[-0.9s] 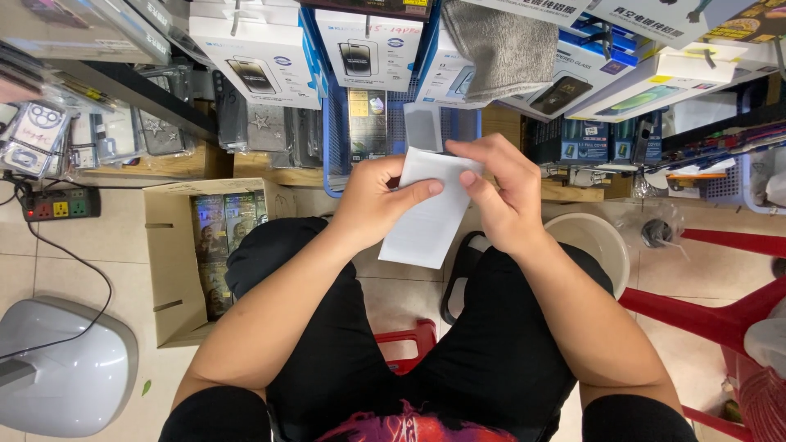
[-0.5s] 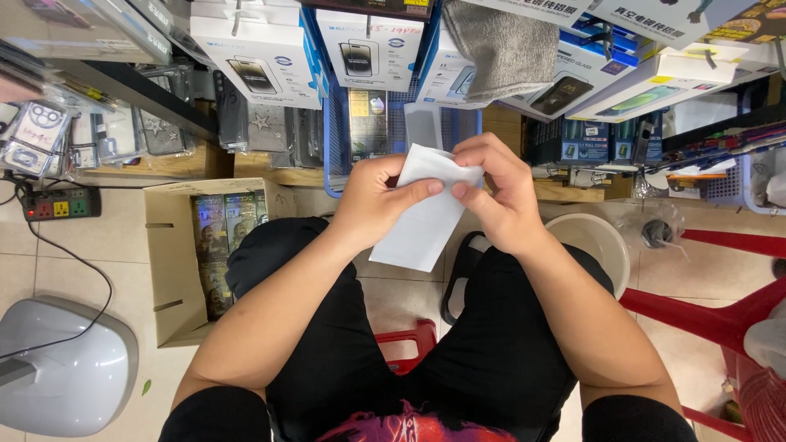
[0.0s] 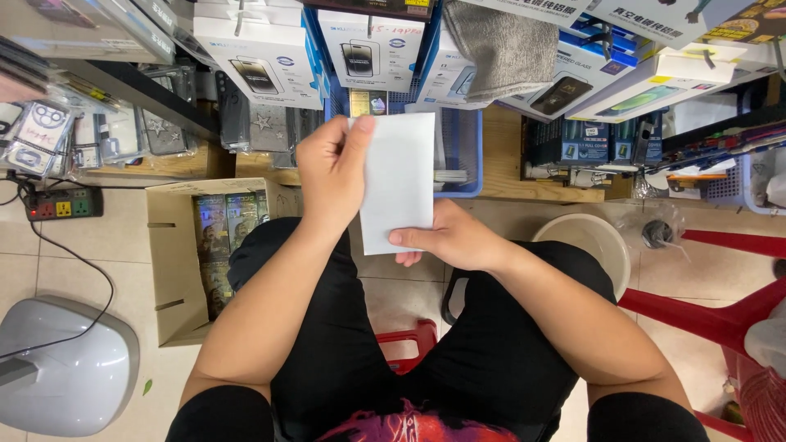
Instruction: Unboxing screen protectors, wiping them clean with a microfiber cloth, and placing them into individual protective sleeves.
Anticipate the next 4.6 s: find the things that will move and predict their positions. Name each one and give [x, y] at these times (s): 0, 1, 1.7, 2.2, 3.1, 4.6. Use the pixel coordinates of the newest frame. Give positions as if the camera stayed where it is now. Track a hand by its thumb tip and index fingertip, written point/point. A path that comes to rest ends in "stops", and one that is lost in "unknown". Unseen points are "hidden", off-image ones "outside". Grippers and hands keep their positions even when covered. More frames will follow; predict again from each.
white protective sleeve: [397, 183] [444, 194] [425, 215] [379, 173] [402, 152] [352, 94]
left hand: [364, 118]/[366, 154] [440, 176]/[424, 187] [420, 170]/[411, 196] [337, 99]/[351, 130] [382, 112]/[370, 136] [379, 111]/[382, 111]
right hand: [392, 241]/[394, 251] [463, 156]/[456, 166] [460, 170]/[450, 180] [388, 224]/[384, 230] [413, 168]/[408, 155] [413, 134]/[446, 118]

